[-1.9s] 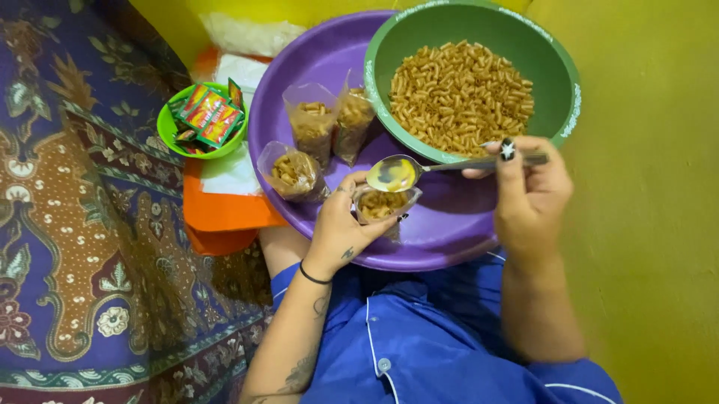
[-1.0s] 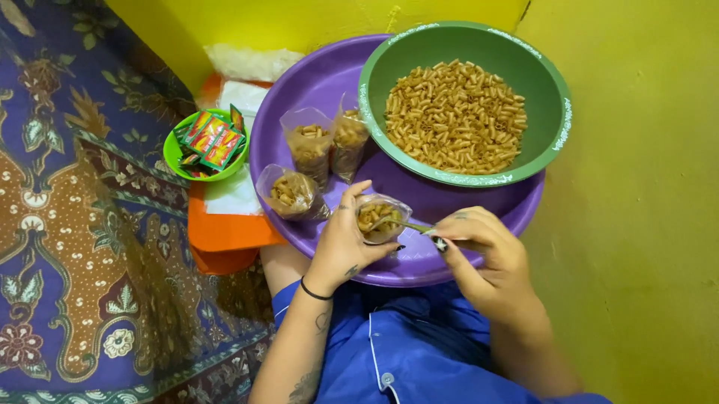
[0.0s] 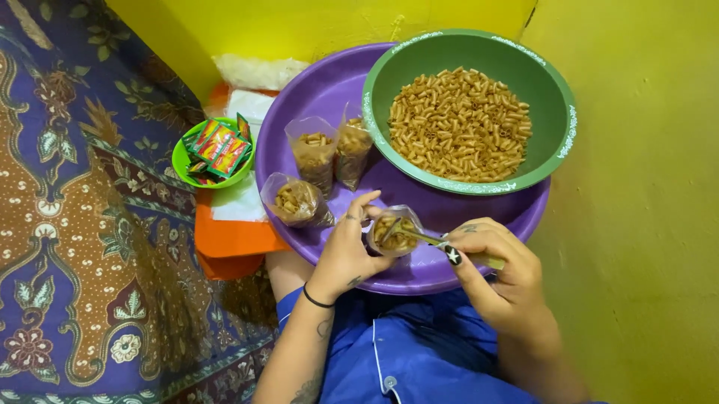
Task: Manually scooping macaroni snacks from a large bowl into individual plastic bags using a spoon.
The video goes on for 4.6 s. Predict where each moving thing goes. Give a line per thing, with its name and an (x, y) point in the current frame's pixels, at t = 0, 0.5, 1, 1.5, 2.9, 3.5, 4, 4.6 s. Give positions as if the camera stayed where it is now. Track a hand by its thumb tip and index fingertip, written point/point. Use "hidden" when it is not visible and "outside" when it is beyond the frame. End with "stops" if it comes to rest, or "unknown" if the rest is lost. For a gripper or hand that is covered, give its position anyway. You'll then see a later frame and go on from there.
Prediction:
metal spoon: (434, 240) (425, 245) (432, 241) (423, 241) (432, 232) (422, 231) (432, 239) (424, 242)
clear plastic bag of macaroni: (394, 232) (392, 236) (396, 234) (393, 236) (392, 241) (392, 236) (390, 246) (390, 248)
right hand: (453, 261)/(451, 249) (440, 263)/(437, 256) (449, 258)/(447, 247) (441, 251)/(433, 248) (446, 240)/(445, 241) (436, 240)/(433, 238) (451, 249)/(445, 246) (440, 247)/(440, 253)

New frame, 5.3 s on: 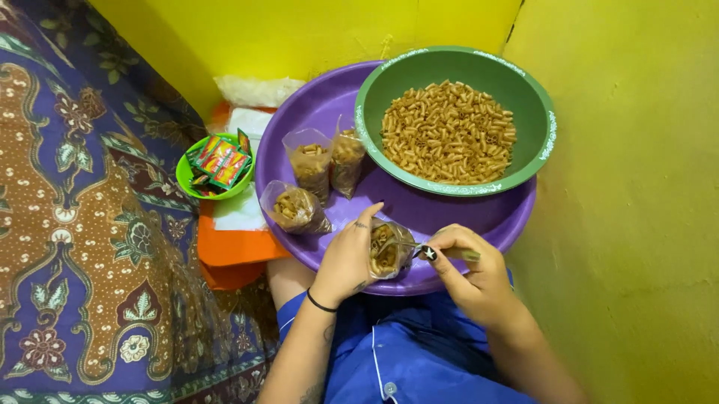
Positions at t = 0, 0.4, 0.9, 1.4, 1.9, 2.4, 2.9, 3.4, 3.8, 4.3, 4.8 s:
metal spoon: (418, 246) (418, 243) (414, 239) (413, 237) (419, 238) (441, 208) (456, 123) (458, 129) (455, 140) (467, 135) (456, 191)
left hand: (386, 275)/(378, 205) (396, 268)/(380, 206) (399, 260)/(377, 204) (392, 270)/(382, 204) (396, 276)/(383, 203) (391, 274)/(375, 202) (389, 273)/(378, 203) (393, 271)/(381, 205) (391, 271)/(382, 204) (391, 272)/(382, 206) (396, 267)/(379, 205)
right hand: (428, 251)/(426, 259) (427, 246)/(427, 251) (423, 243)/(422, 244) (424, 239)/(423, 243) (425, 243)/(426, 246) (458, 203)/(458, 214) (471, 117)/(467, 117) (474, 118)/(469, 120) (471, 128)/(464, 133) (487, 114)/(475, 117) (472, 162)/(462, 169)

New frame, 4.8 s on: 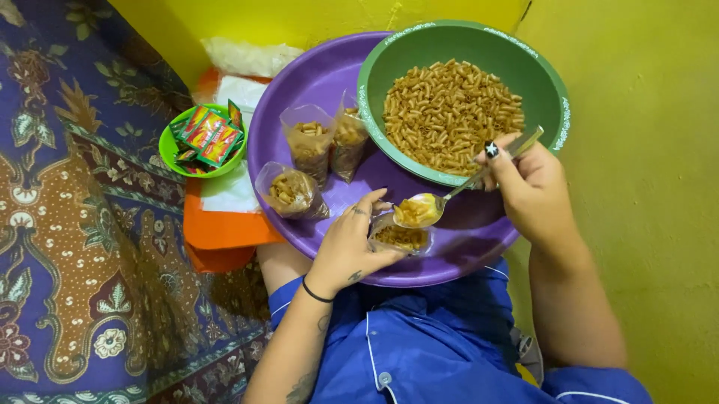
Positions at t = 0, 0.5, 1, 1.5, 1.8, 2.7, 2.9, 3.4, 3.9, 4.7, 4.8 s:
metal spoon: (470, 182) (474, 204) (435, 202) (413, 176) (413, 180) (419, 181) (419, 183) (427, 185) (432, 182) (442, 184) (429, 187)
clear plastic bag of macaroni: (400, 235) (395, 235) (399, 223) (388, 197) (388, 196) (391, 195) (394, 198) (396, 199) (398, 195) stops
left hand: (399, 259)/(384, 193) (399, 259)/(384, 194) (395, 251)/(390, 186) (390, 220)/(376, 162) (391, 225)/(370, 157) (391, 220)/(375, 157) (396, 226)/(373, 158) (392, 224)/(375, 162) (390, 224)/(376, 163) (403, 227)/(372, 159) (406, 228)/(378, 159)
right hand: (489, 151)/(477, 158) (493, 179)/(480, 182) (453, 205)/(442, 197) (427, 177)/(426, 179) (425, 185)/(426, 182) (430, 183)/(428, 186) (429, 184)/(428, 185) (437, 190)/(432, 192) (448, 179)/(447, 186) (454, 184)/(456, 181) (440, 184)/(437, 192)

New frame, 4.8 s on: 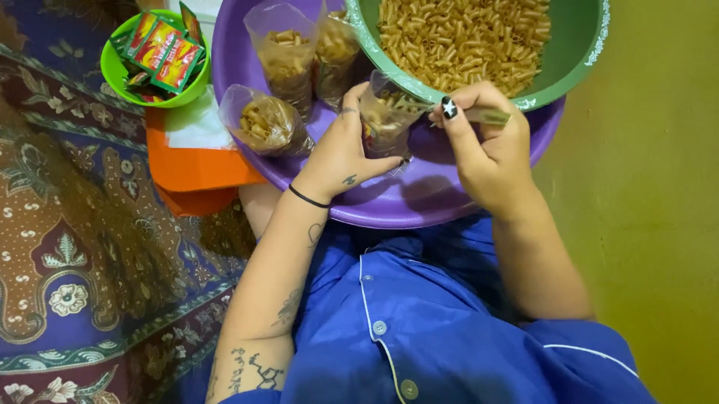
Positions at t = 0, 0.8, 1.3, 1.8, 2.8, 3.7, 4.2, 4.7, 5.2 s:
metal spoon: (431, 109) (425, 112) (454, 78) (501, 32) (500, 55) (424, 101) (412, 107) (422, 106) (426, 103)
left hand: (401, 163)/(371, 81) (404, 150)/(373, 77) (393, 153)/(372, 77) (402, 162)/(357, 75) (401, 172)/(354, 72) (398, 156)/(375, 79) (393, 160)/(375, 87) (386, 156)/(373, 94) (396, 158)/(376, 94)
right hand: (444, 105)/(440, 115) (431, 118)/(433, 123) (488, 65)/(480, 76) (519, 27)/(515, 22) (537, 23)/(528, 20) (438, 102)/(441, 106) (422, 109)/(425, 117) (425, 105)/(424, 112) (432, 99)/(430, 107)

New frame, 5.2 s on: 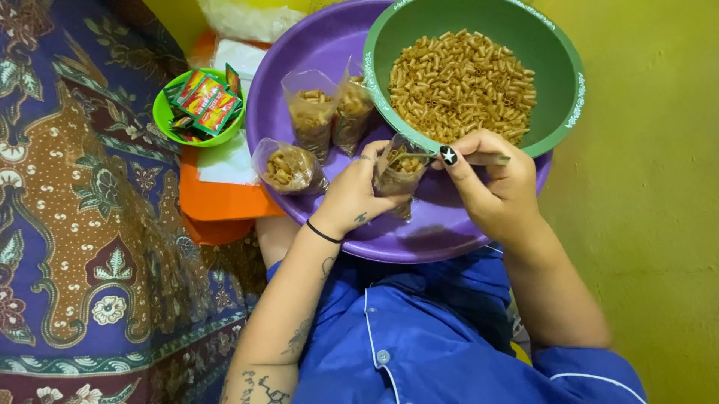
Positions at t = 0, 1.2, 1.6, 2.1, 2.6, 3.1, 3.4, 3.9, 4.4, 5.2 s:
metal spoon: (435, 156) (431, 159) (435, 160) (429, 164) (425, 167) (428, 166) (432, 169) (430, 173) stops
left hand: (407, 201)/(390, 145) (392, 198)/(385, 137) (389, 199)/(385, 139) (403, 206)/(384, 138) (403, 206)/(385, 137) (401, 204)/(388, 137) (400, 205)/(392, 141) (400, 207)/(385, 132) (404, 220)/(386, 142) (400, 207)/(392, 146)
right hand: (441, 153)/(438, 160) (435, 158)/(433, 164) (436, 158)/(436, 163) (431, 165)/(431, 169) (426, 168)/(426, 173) (430, 165)/(432, 173) (440, 162)/(441, 174) (435, 169)/(438, 177) (436, 175)/(440, 185) (437, 173)/(438, 184)

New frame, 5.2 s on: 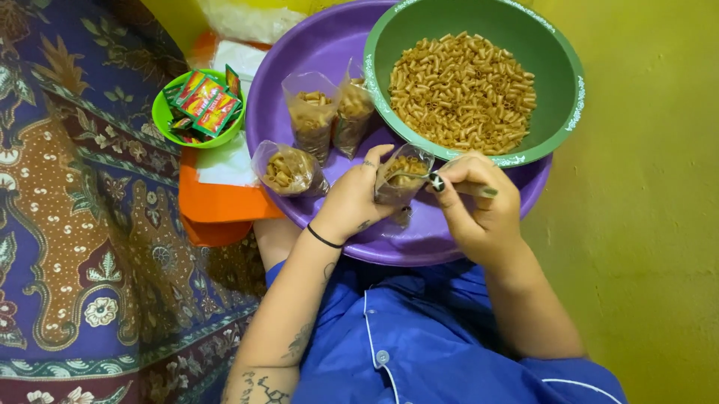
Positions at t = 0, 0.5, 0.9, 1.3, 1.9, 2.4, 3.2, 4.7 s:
metal spoon: (428, 178) (412, 185) (426, 180) (435, 180) (441, 177) (505, 115) (476, 122) (484, 126)
left hand: (399, 209)/(391, 148) (403, 196)/(384, 140) (401, 212)/(389, 142) (397, 216)/(387, 144) (402, 216)/(391, 144) (395, 217)/(379, 142) (406, 211)/(373, 132) (410, 222)/(386, 143)
right hand: (435, 176)/(437, 187) (419, 184)/(422, 191) (436, 183)/(437, 193) (448, 181)/(450, 194) (452, 176)/(453, 187) (545, 122)/(532, 110) (500, 101)/(481, 113) (528, 92)/(506, 112)

